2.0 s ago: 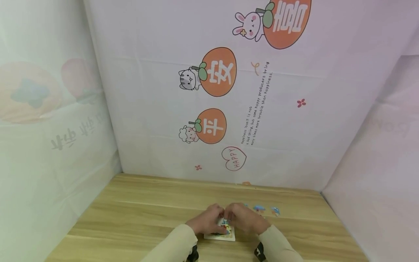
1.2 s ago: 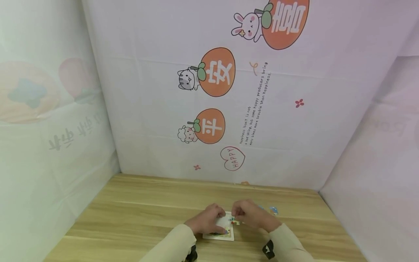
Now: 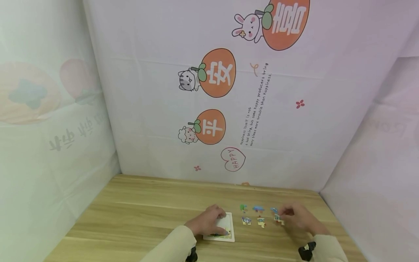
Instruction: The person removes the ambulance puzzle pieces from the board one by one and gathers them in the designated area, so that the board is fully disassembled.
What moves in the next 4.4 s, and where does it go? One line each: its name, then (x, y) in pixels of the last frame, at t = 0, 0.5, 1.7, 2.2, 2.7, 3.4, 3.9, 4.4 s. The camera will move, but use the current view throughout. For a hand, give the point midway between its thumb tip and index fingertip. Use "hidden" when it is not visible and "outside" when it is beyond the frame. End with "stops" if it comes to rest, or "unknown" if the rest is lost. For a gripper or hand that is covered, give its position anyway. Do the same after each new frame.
corner puzzle piece with dark blue stripe: hidden hidden (210, 233) (211, 231) (211, 231) (211, 231) (219, 227) (242, 227)
left hand: (231, 225) (231, 225) (217, 225) (213, 229) stops
right hand: (284, 218) (282, 221) (239, 225) (217, 228) (216, 232) (214, 228) (223, 223) (246, 223)

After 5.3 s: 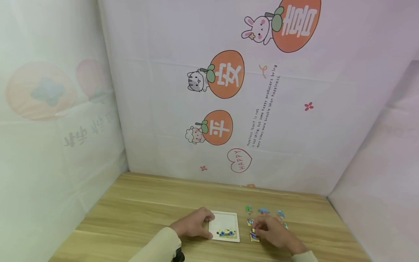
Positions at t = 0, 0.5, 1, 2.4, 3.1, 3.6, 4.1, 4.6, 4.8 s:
yellow edge puzzle piece with blue wheel: (223, 234) (223, 234) (223, 234) (223, 232) (232, 231) (258, 233) (271, 234) stops
left hand: (218, 228) (218, 228) (218, 228) (230, 233) stops
right hand: (258, 231) (258, 229) (242, 229) (231, 233) (241, 229) (267, 232) (279, 233) stops

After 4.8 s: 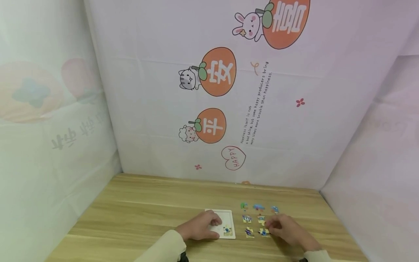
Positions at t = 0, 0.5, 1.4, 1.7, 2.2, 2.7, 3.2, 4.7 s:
yellow corner puzzle piece with blue wheel: (228, 231) (228, 231) (228, 231) (227, 231) (227, 229) (229, 230) (248, 227) (283, 232)
right hand: (272, 230) (258, 227) (233, 229) (232, 233) (232, 229) (233, 227) (253, 224) (287, 229)

